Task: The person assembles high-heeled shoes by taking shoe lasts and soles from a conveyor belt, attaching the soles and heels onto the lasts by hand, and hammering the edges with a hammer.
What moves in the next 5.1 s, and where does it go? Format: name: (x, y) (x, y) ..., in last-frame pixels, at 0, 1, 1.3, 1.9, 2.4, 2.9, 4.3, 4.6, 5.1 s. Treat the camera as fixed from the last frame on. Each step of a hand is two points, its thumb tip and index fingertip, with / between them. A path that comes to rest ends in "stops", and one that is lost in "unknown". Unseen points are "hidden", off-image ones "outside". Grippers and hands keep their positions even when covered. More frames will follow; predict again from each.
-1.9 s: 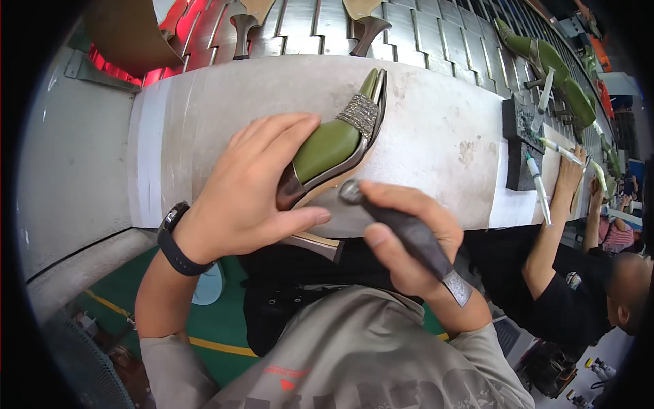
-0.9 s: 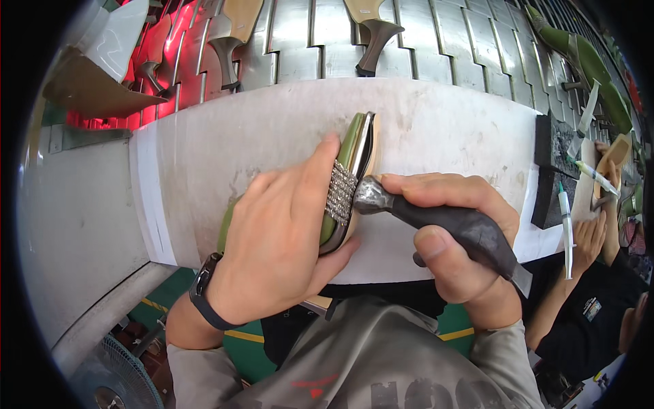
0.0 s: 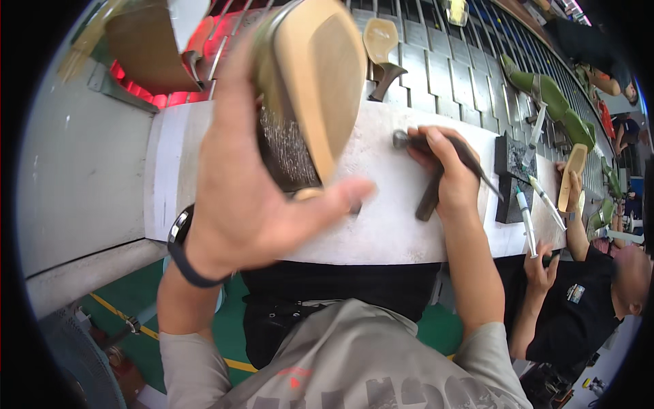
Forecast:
high-heeled sandal on green last with attached sole: (301, 102) (293, 218) (289, 199) (294, 201) (298, 200) (298, 203) (319, 226) (309, 219) (310, 212)
dark cobbler's hammer: (453, 158) (414, 323) (395, 327) (426, 240) (402, 331) (422, 293) (409, 193) (400, 153) (394, 149)
left hand: (346, 166)/(295, 43) (338, 272)/(303, 256) (349, 262)/(310, 240) (342, 257)/(318, 243) (346, 261)/(314, 243) (325, 249)/(319, 242) (351, 289)/(345, 287) (344, 278)/(339, 274) (342, 265)/(335, 263)
right hand: (430, 128)/(419, 127) (369, 343)/(372, 312) (358, 325)/(360, 299) (364, 274)/(363, 237) (356, 336)/(355, 307) (356, 312)/(361, 272) (331, 177)/(345, 176) (318, 165)/(331, 168) (329, 181)/(336, 181)

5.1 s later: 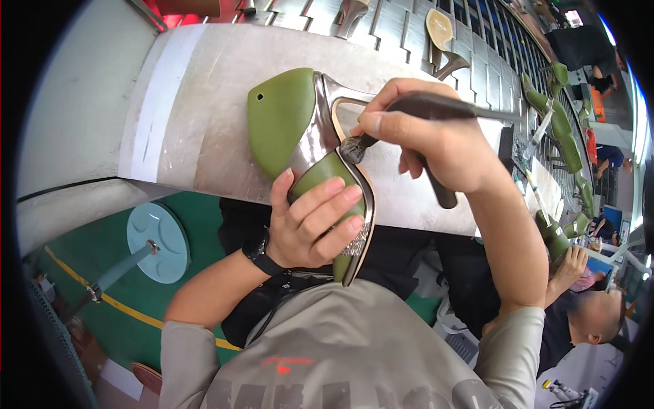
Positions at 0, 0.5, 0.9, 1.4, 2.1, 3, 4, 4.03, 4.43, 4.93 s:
high-heeled sandal on green last with attached sole: (317, 164) (300, 144) (495, 84) (513, 71) (523, 85) stops
dark cobbler's hammer: (427, 110) (465, 164) stops
tan sole with metallic heel: (442, 41) (442, 41) (442, 41) (442, 41) (487, 67) (471, 65) (432, 121) (431, 121) (443, 152) (412, 209)
green last with rhinestone-strap upper: hidden outside outside outside outside outside (320, 103) (328, 110) (366, 162) (382, 167)
left hand: (353, 224)/(356, 220) (145, 221)/(181, 157) (304, 145)/(304, 119) (335, 152)/(333, 132) (450, 7)/outside (399, 2)/outside (261, 159)/(244, 130) (269, 170)/(256, 141) (349, 222)/(368, 219) (353, 217)/(377, 203)
right hand: (376, 121)/(374, 126) (456, 174)/(391, 161) (504, 108)/(487, 89) (511, 74)/(529, 76) (460, 82)/(461, 83) (459, 80)/(457, 78) (423, 128)/(414, 147) (424, 126)/(416, 148) (432, 205)/(439, 194) (398, 236)/(387, 220)

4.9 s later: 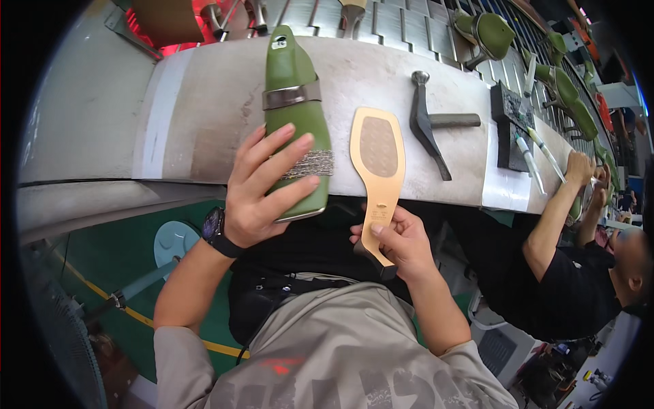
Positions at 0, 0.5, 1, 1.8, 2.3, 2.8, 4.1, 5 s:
tan sole with metallic heel: (379, 184) (401, 239) (371, 229) (362, 256) (359, 277) (394, 131) (219, 261) (329, 75)
green last with rhinestone-strap upper: (296, 128) (217, 93) (292, 80) (300, 161) (332, 182) (297, 130) (175, 209) (237, 96)
left hand: (307, 197)/(311, 170) (205, 7)/outside (293, 68)/(375, 49) (376, 323)/(404, 125) (300, 189)/(398, 152) outside (142, 113)/(176, 119) (315, 136)/(295, 5)
right hand: (379, 221)/(367, 207) (425, 245)/(388, 219) (386, 247)/(352, 251) (390, 264)/(348, 270) (359, 273)/(349, 291) (432, 143)/(376, 146) (249, 292)/(292, 298) (344, 125)/(324, 118)

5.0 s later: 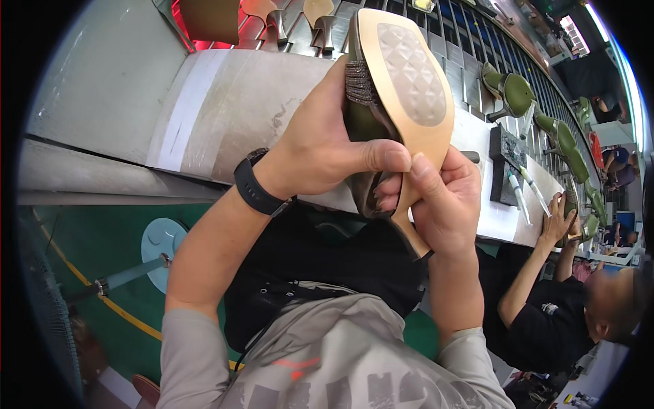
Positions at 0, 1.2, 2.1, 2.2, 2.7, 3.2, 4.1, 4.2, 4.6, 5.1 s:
tan sole with metallic heel: (411, 118) (270, 229) (294, 255) (356, 158) (368, 141) (351, 204) (339, 203) (337, 205) (344, 217) (347, 224)
green last with rhinestone-strap upper: (366, 118) (307, 190) (335, 205) (341, 197) (356, 173) (327, 168) (325, 160) (324, 161) (322, 195) (326, 170)
left hand: (412, 158)/(390, 55) (309, 278)/(319, 145) (341, 227)/(351, 172) (350, 202)/(354, 100) (330, 185)/(324, 129) (347, 153)/(360, 123) (316, 97)/(353, 134) (316, 100)/(352, 134) (324, 170)/(368, 173) (274, 50)/(281, 53)
right hand: (417, 154)/(395, 144) (334, 243)/(349, 226) (366, 261)/(389, 244) (378, 215)/(381, 222) (417, 203)/(399, 193) (368, 237)/(410, 174) (359, 206)/(358, 177) (358, 210)/(359, 184) (369, 237)/(370, 224) (367, 241)/(369, 233)

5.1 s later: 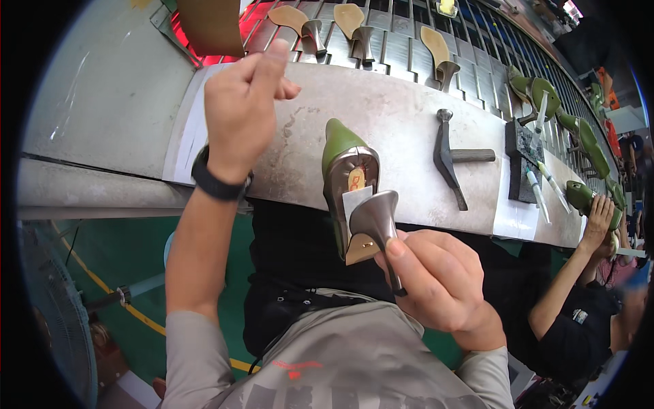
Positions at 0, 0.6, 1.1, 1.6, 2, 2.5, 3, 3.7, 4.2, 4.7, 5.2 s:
tan sole with metallic heel: (370, 230) (360, 211) (368, 182) (381, 154) (384, 155) (387, 158) (389, 153) (386, 160) (385, 158) (337, 167) (334, 169)
green last with rhinestone-strap upper: (347, 179) (343, 178) (346, 177) (353, 158) (356, 162) (361, 164) (364, 160) (359, 165) (358, 164) (336, 133) (335, 133)
left hand: (287, 64)/(295, 66) (343, 109)/(378, 145) (344, 65)/(385, 102) (385, 70)/(390, 90) (385, 68)/(396, 83) (386, 66)/(393, 79) (376, 48)/(394, 80) (373, 54)/(393, 84) (380, 61)/(394, 86) (314, 182)/(303, 140) (326, 186)/(321, 138)
right hand: (390, 246)/(392, 239) (379, 214)/(383, 190) (397, 172)/(388, 127) (394, 118)/(391, 90) (381, 146)/(397, 156) (370, 146)/(414, 158) (371, 134)/(407, 147) (365, 122)/(385, 126) (359, 172)/(378, 133) (365, 161)/(363, 105) (343, 168)/(352, 110)

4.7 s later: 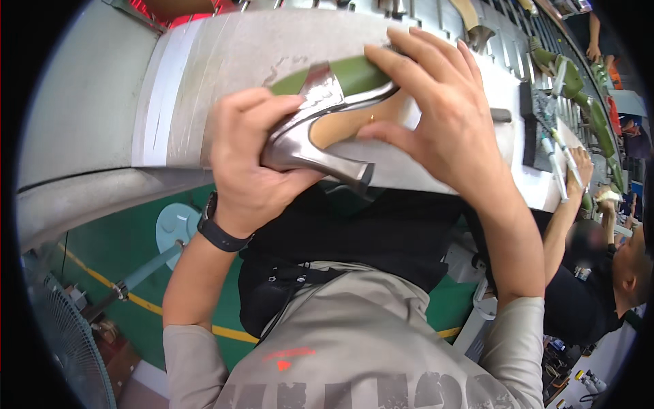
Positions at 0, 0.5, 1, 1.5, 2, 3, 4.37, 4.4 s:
dark cobbler's hammer: (499, 116) (499, 116) (499, 116) (499, 116) (499, 116) (499, 116) (484, 48) (483, 45)
tan sole with metallic heel: (345, 128) (340, 129) (333, 134) (341, 128) (351, 124) (354, 118) (381, 117) (381, 113)
green last with rhinestone-strap upper: (342, 84) (340, 84) (335, 84) (344, 83) (337, 90) (358, 80) (370, 91) (368, 87)
left hand: (314, 147)/(299, 94) (328, 150)/(322, 92) (336, 150)/(322, 91) (335, 148)/(323, 92) (324, 126)/(315, 104) (339, 130)/(346, 46) (380, 114)/(379, 39) (379, 113)/(379, 36)
right hand: (378, 119)/(380, 49) (350, 127)/(362, 55) (350, 118)/(364, 107) (361, 121)/(360, 50) (347, 118)/(352, 67) (380, 102)/(377, 29) (453, 33)/(445, 32) (452, 27)/(443, 28)

